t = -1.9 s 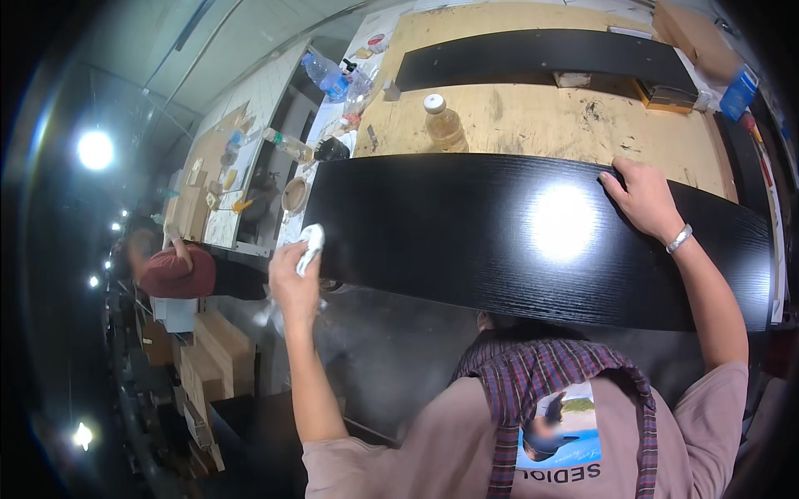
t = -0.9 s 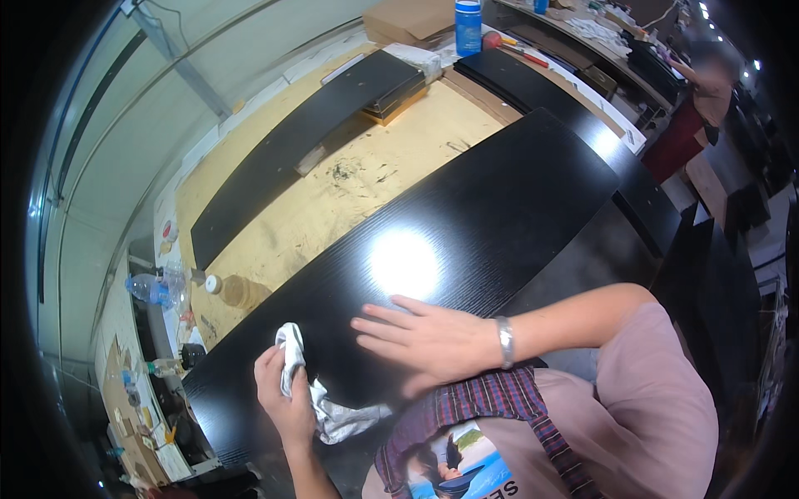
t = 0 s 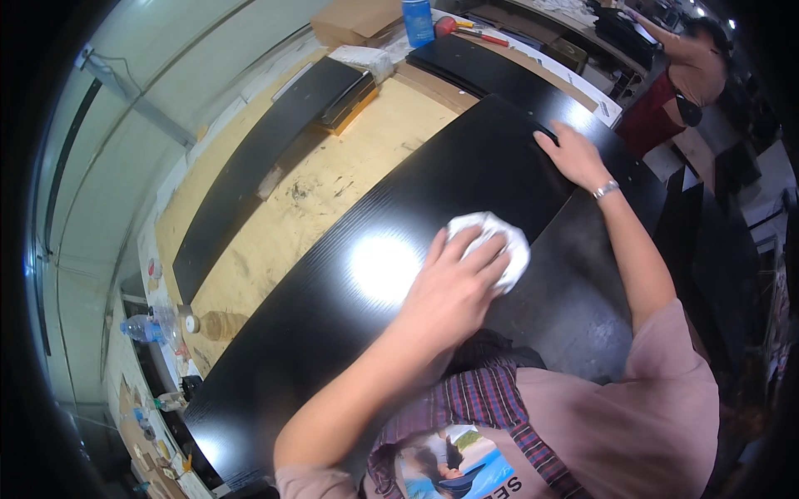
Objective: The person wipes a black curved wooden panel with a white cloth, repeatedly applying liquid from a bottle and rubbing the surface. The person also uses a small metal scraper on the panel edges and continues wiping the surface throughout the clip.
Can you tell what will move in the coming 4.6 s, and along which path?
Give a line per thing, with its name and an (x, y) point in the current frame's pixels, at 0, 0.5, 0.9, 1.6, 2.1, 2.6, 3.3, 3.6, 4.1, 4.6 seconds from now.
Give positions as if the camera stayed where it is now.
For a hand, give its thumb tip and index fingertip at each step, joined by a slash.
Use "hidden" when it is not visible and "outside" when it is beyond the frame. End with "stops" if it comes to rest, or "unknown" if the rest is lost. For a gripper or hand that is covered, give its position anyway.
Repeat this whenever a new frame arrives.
white cloth: (493, 247) (519, 220) (485, 258) (257, 400) (252, 462) (227, 444) (227, 457) (231, 455) (230, 423) (205, 420)
left hand: (483, 296)/(500, 263) (490, 262)/(523, 236) (462, 296)/(488, 270) (215, 407)/(216, 382) (214, 465)/(211, 447) (189, 441)/(189, 426) (235, 471)/(223, 474) (236, 457)/(217, 456) (207, 449)/(202, 439) (214, 492)/(206, 484)
right hand: (540, 136)/(554, 131) (528, 135)/(545, 153) (530, 135)/(547, 152) (279, 231)/(287, 213) (223, 326)/(226, 302) (239, 443)/(225, 406) (221, 430)/(222, 437) (219, 434)/(222, 444) (219, 415)/(216, 406) (228, 367)/(223, 366)

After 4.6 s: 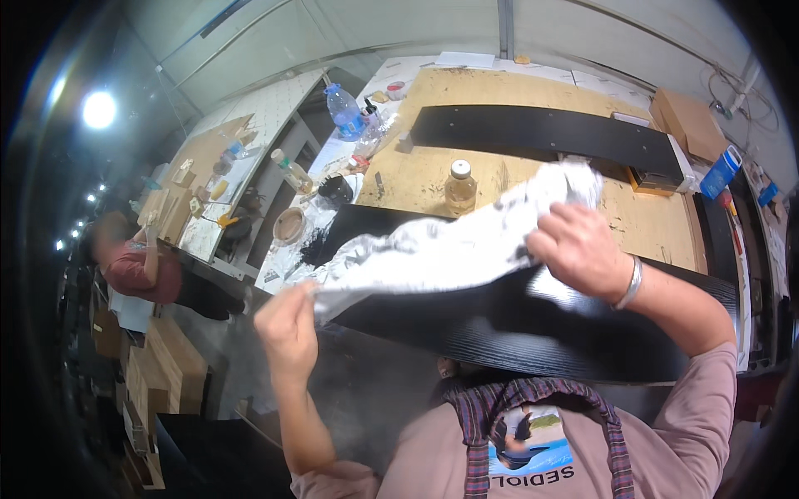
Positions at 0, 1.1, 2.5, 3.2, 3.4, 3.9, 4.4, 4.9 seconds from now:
white cloth: (449, 249) (418, 289) (448, 342) (387, 285) (390, 277) (403, 276) stops
white-capped bottle of amber liquid: (459, 188) (459, 188) (459, 188) (454, 193) (453, 181) (482, 156) (482, 139) (433, 182)
left hand: (306, 294)/(311, 280) (460, 342)/(466, 328) (415, 347)/(409, 327) (376, 274)/(382, 257) (383, 239)/(388, 221) (404, 220)/(409, 200) stops
right hand: (539, 249)/(543, 245) (481, 289)/(479, 285) (457, 248)/(451, 256) (440, 183)/(451, 179) (434, 181)/(439, 171) (431, 209)/(436, 201) (434, 194)/(443, 185) (418, 177)/(434, 167)

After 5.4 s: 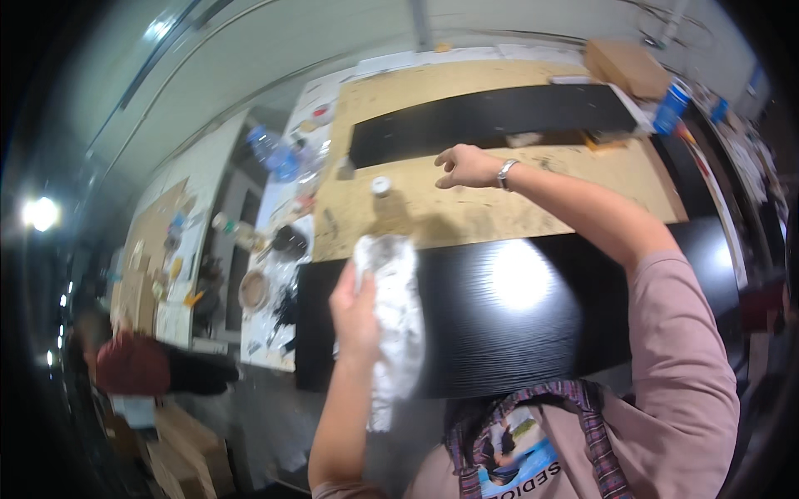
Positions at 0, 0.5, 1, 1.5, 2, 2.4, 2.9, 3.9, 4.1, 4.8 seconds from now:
white cloth: (393, 318) (565, 275) (665, 255) (699, 253) (701, 244) (690, 226) (703, 230) (700, 237) (612, 196) (679, 217)
left hand: (372, 274)/(369, 249) (594, 318)/(622, 293) (670, 320)/(692, 311) (693, 313)/(715, 309) (706, 287)/(721, 281) (702, 263)/(713, 255) (710, 286)/(723, 282) (703, 289)/(719, 281) (630, 215)/(634, 205) (715, 244)/(720, 225)
right hand: (441, 188)/(442, 161) (717, 241)/(722, 247) (719, 259)/(718, 264) (723, 254)/(716, 263) (734, 253)/(717, 273) stops

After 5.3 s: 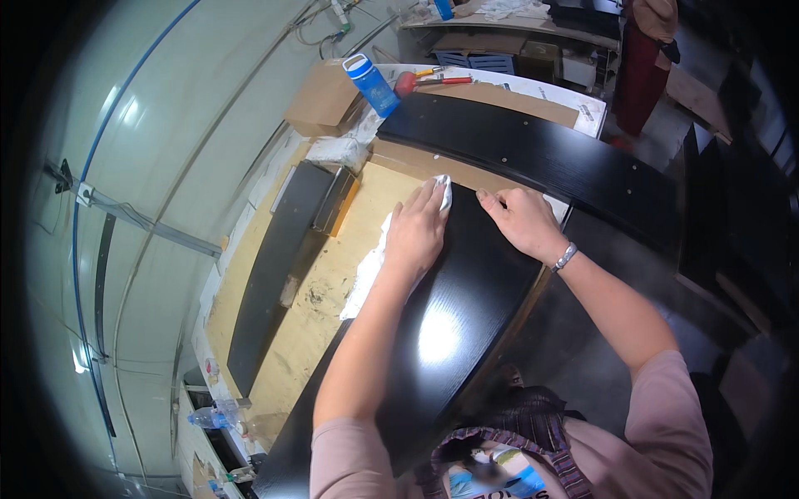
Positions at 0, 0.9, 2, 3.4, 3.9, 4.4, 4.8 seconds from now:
white cloth: (377, 259) (383, 305) (286, 448) (299, 422) (317, 406) outside (302, 482)
left hand: (442, 216)/(442, 183) (462, 310)/(470, 282) (321, 410)/(298, 398) (355, 422)/(350, 400) (377, 404)/(355, 380) outside/(256, 498) (343, 498)/(328, 485)
right hand: (478, 191)/(505, 218) (482, 186)/(506, 208) (514, 174)/(529, 178) (517, 175)/(534, 178) (532, 160)/(546, 162) (517, 165)/(522, 147) (311, 367)/(322, 350)

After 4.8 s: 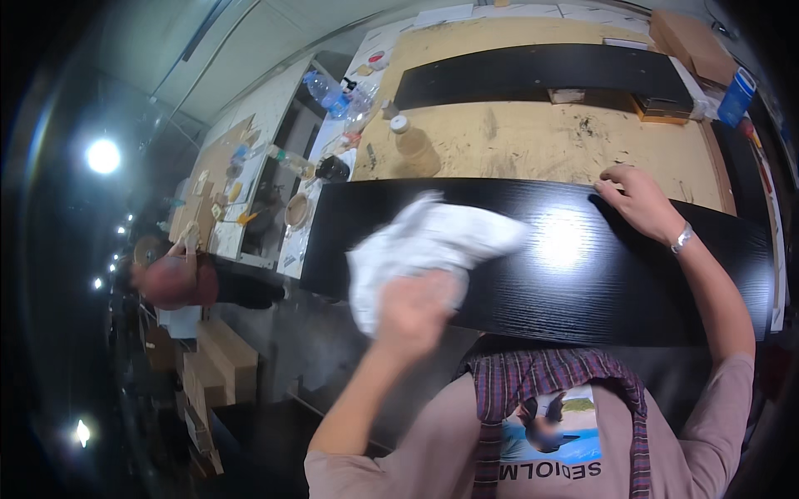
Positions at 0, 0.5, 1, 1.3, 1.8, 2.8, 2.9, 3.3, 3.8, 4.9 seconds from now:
white cloth: (418, 249) (348, 298) (282, 275) (294, 237) (371, 266) (458, 299) (426, 269) hidden hidden hidden
left hand: (442, 310)/(448, 283) (390, 267)/(385, 251) (327, 220)/(323, 219) (344, 223)/(342, 215) (461, 304)/(469, 291) (568, 335)/(583, 277) (543, 273)/(544, 215) (368, 192)/(363, 174) (539, 196)/(548, 162) (484, 209)/(499, 177)
right hand: (599, 181)/(605, 179) (575, 178)/(594, 201) (572, 178)/(592, 200) (577, 178)/(599, 202) (576, 179)/(598, 202) (573, 181)/(595, 200) (583, 184)/(601, 205) (544, 181)/(554, 185) (537, 169)/(538, 164) (533, 178)/(534, 176)

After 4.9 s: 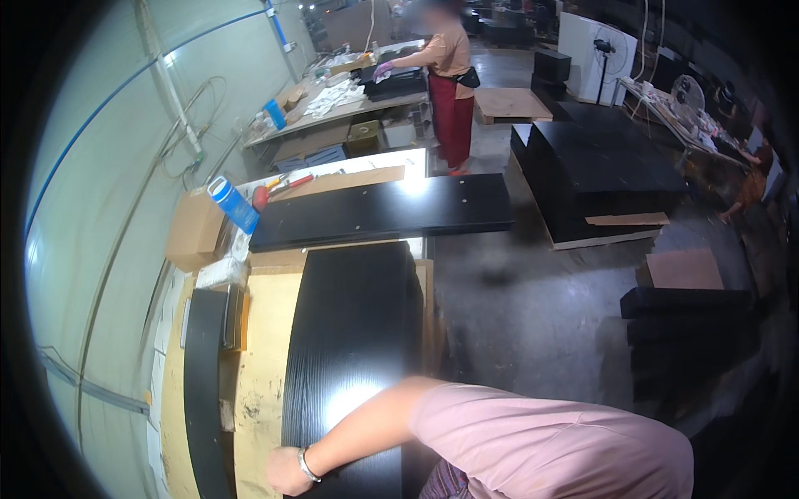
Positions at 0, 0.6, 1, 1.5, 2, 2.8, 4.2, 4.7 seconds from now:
right hand: (290, 486)/(289, 481) (299, 479)/(306, 475) (280, 467)/(302, 453) (278, 455)/(295, 439) (276, 400)/(294, 381) (279, 360)/(296, 344) outside outside

